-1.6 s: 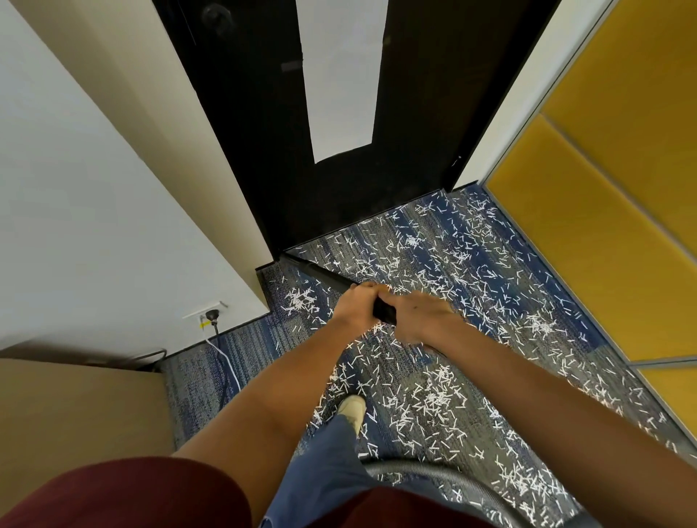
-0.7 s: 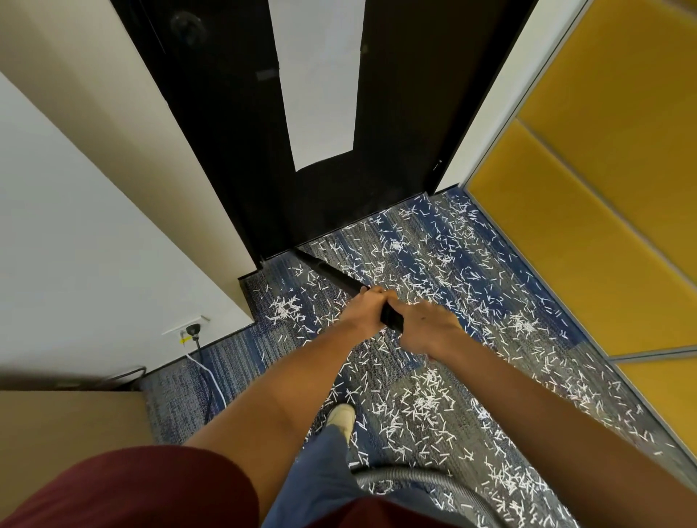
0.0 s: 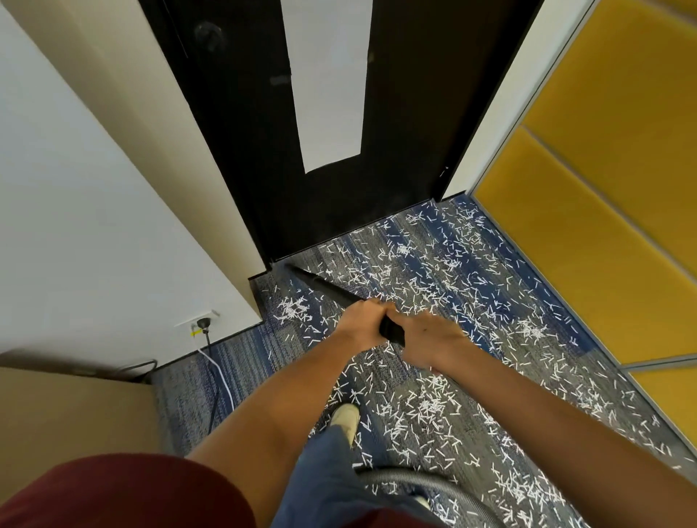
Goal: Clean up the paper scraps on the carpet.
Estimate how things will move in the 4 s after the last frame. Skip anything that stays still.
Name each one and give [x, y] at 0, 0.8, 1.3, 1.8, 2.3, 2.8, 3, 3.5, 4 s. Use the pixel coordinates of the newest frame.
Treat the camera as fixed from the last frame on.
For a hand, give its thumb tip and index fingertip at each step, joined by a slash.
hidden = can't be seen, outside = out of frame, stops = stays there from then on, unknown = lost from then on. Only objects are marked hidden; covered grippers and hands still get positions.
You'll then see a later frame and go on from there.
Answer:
black vacuum wand with grey hose: [392, 330] [387, 369] [399, 378] [379, 399] [411, 413] [409, 407] [409, 416] [445, 464] [448, 510]
left hand: [385, 328]/[390, 320] [385, 370]/[386, 357] [397, 376]/[401, 361] [377, 393]/[381, 377] [406, 406]/[411, 395] [406, 400]/[410, 380] [405, 408]/[405, 394] [439, 451]/[443, 437] [437, 495]/[442, 477]
right hand: [412, 345]/[387, 306] [413, 393]/[382, 346] [422, 408]/[398, 358] [406, 430]/[378, 385] [437, 448]/[414, 390] [441, 445]/[414, 386] [443, 450]/[413, 395] [481, 509]/[450, 443] outside/[456, 497]

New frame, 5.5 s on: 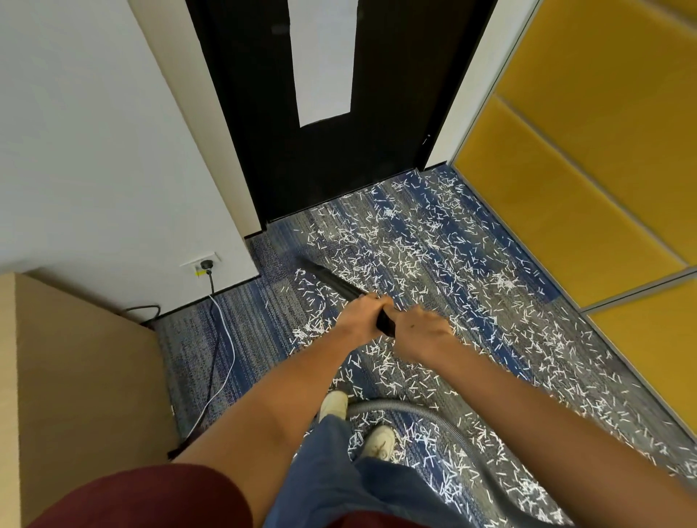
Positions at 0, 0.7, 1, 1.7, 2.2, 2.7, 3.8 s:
black vacuum wand with grey hose: [386, 323] [369, 331] [399, 334] [400, 358] [393, 371] [409, 368] [427, 333]
left hand: [383, 323]/[391, 311] [367, 330]/[371, 314] [395, 333]/[397, 325] [400, 352]/[396, 336] [396, 368]/[385, 349] [407, 361]/[403, 348] [424, 332]/[425, 315]
right hand: [407, 340]/[390, 305] [396, 347]/[367, 309] [420, 351]/[398, 312] [432, 374]/[404, 339] [424, 389]/[389, 357] [438, 386]/[406, 350] [455, 354]/[433, 312]

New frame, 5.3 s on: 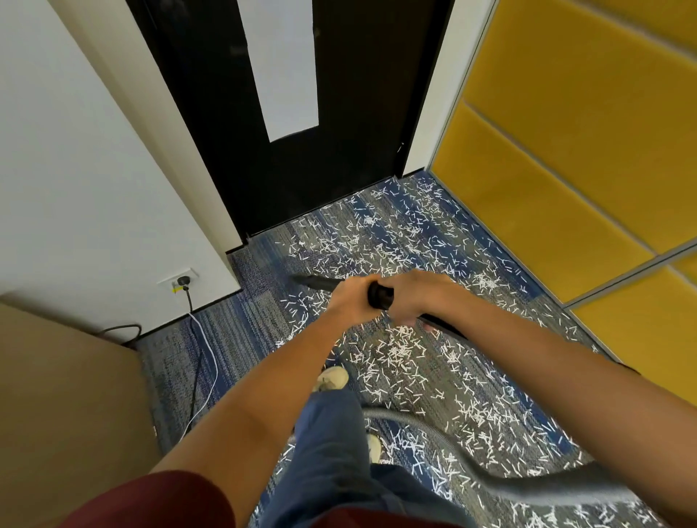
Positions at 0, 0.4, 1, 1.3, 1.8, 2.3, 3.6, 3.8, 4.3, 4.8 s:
black vacuum wand with grey hose: [380, 296] [351, 245] [333, 211] [340, 201] [356, 205] [365, 213] [346, 240] [361, 242] [359, 262] [392, 293]
left hand: [379, 303]/[381, 292] [352, 257]/[359, 240] [335, 225]/[340, 209] [345, 216]/[345, 207] [360, 219]/[361, 209] [368, 224]/[372, 218] [352, 251]/[352, 239] [365, 252]/[366, 241] [361, 273]/[361, 259] [387, 302]/[392, 286]
right hand: [408, 315]/[386, 295] [361, 251]/[350, 224] [349, 223]/[339, 206] [356, 204]/[349, 192] [374, 205]/[369, 194] [383, 216]/[379, 206] [368, 243]/[359, 229] [382, 249]/[373, 231] [378, 271]/[369, 250] [416, 307]/[399, 278]

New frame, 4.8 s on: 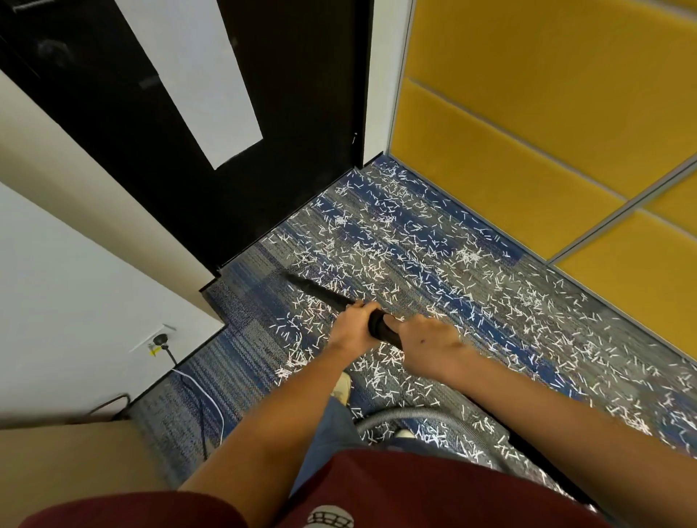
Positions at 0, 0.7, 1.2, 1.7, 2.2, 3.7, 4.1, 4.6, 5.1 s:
black vacuum wand with grey hose: [382, 328] [376, 348] [405, 368] [383, 325] [363, 296] [362, 263] [354, 256] [348, 261] [359, 287]
left hand: [378, 333]/[380, 314] [364, 353]/[366, 323] [394, 363]/[403, 344] [363, 322]/[384, 307] [342, 294]/[361, 281] [345, 259]/[363, 249] [337, 251]/[358, 241] [329, 260]/[351, 248] [348, 288]/[356, 273]
right hand: [411, 347]/[386, 314] [396, 381]/[374, 327] [421, 394]/[404, 347] [389, 347]/[387, 310] [373, 314]/[361, 282] [366, 278]/[358, 259] [357, 269]/[353, 251] [356, 276]/[349, 253] [366, 304]/[352, 266]

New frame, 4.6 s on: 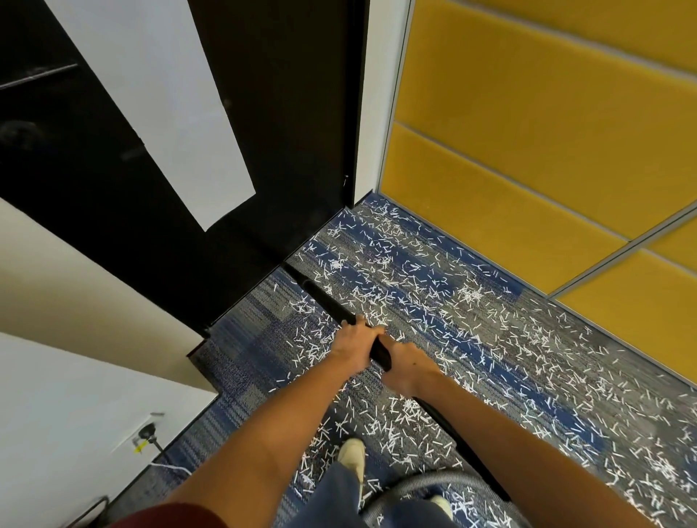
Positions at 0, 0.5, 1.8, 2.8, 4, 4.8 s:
black vacuum wand with grey hose: [380, 353] [397, 387] [423, 390] [477, 433] [461, 362] [425, 277]
left hand: [357, 351]/[378, 332] [382, 384]/[388, 363] [400, 387]/[411, 364] [452, 428]/[457, 407] [439, 357]/[446, 342] [409, 284]/[419, 269]
right hand: [395, 376]/[381, 344] [413, 416]/[389, 365] [436, 417]/[410, 369] [500, 470]/[468, 414] [481, 390]/[450, 344] [442, 288]/[418, 275]

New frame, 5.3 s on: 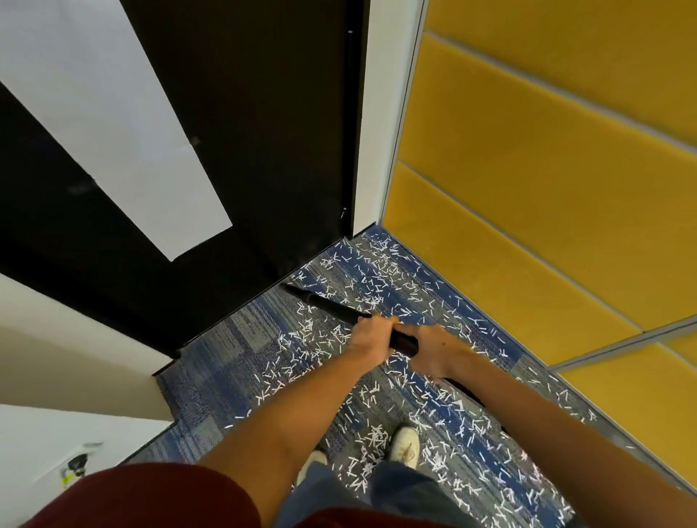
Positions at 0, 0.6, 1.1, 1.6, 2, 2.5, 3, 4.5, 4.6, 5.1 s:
black vacuum wand with grey hose: [403, 343] [437, 335] [434, 332] [414, 328] [424, 315] [424, 310] [427, 292] [428, 267] stops
left hand: [387, 343]/[393, 329] [421, 334]/[424, 318] [418, 330]/[421, 315] [398, 329]/[405, 315] [408, 314]/[416, 301] [406, 310]/[418, 296] [411, 294]/[423, 279] [420, 270]/[431, 260] stops
right hand: [416, 356]/[389, 332] [454, 351]/[428, 316] [450, 350]/[424, 314] [427, 344]/[404, 312] [438, 331]/[415, 299] [437, 324]/[417, 296] [435, 304]/[418, 280] [439, 277]/[426, 258] stops

